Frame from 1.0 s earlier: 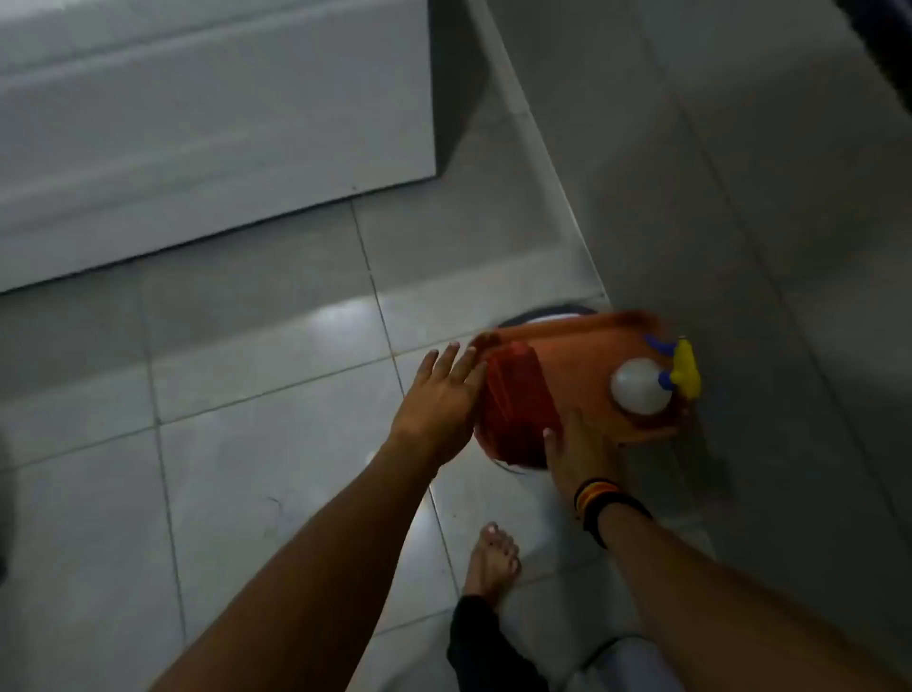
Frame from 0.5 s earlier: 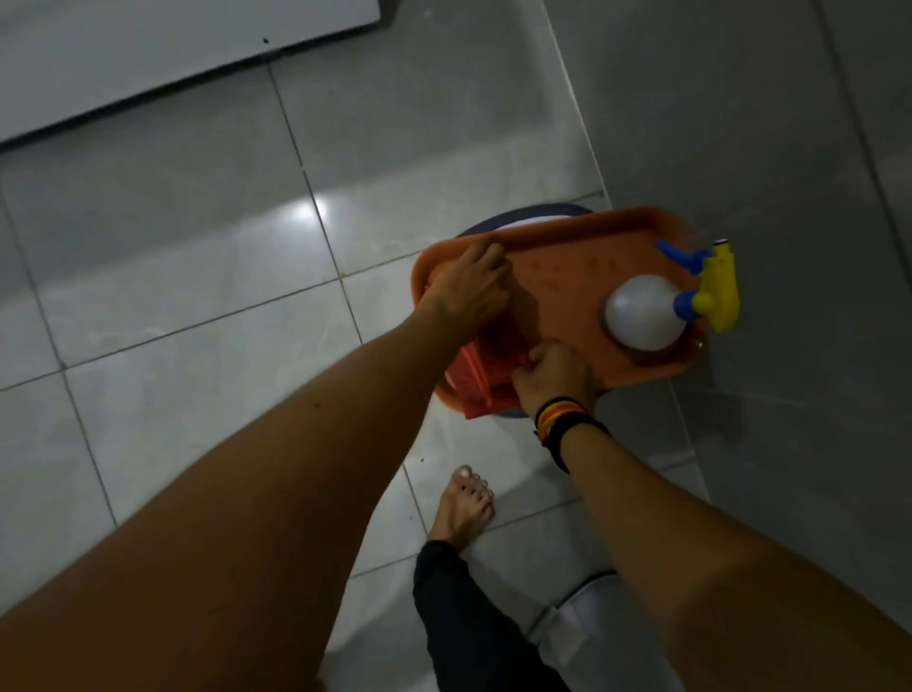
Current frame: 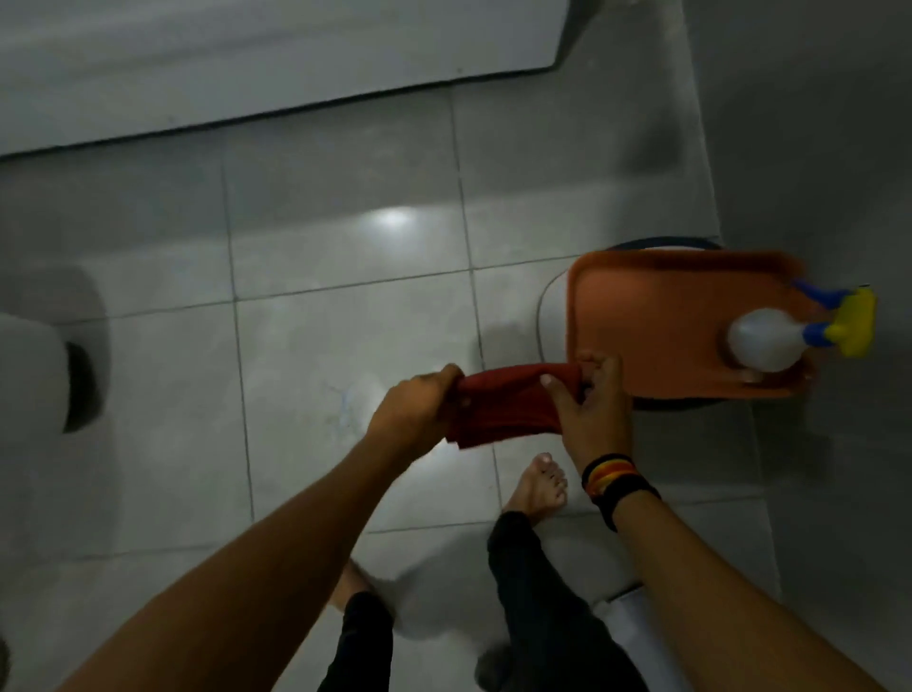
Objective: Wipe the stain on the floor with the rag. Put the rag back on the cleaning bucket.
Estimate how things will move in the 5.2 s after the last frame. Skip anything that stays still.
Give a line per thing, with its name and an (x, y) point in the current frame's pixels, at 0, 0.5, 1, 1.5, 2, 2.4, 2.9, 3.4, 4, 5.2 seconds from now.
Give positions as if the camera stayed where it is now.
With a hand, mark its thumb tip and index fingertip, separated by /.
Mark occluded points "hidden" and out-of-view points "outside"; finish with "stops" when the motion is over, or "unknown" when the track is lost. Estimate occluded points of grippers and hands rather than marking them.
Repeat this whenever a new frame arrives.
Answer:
red folded rag: (513, 402) (429, 481) (401, 451) (397, 426) (402, 408) (380, 451) (348, 432) (316, 437) (342, 396) (496, 378)
left hand: (465, 397)/(457, 392) (418, 509)/(413, 509) (380, 525)/(313, 499) (365, 496)/(298, 485) (356, 493)/(288, 468) (353, 485)/(284, 467) (346, 473)/(280, 459) (342, 471)/(282, 459) (345, 473)/(282, 456) (457, 371)/(454, 365)
right hand: (546, 376)/(576, 357) (431, 441)/(434, 433) (378, 458)/(384, 428) (374, 426)/(383, 399) (381, 406)/(391, 379) (372, 460)/(358, 437) (341, 443)/(323, 424) (308, 455)/(288, 440) (328, 404)/(321, 380) (548, 391)/(559, 383)

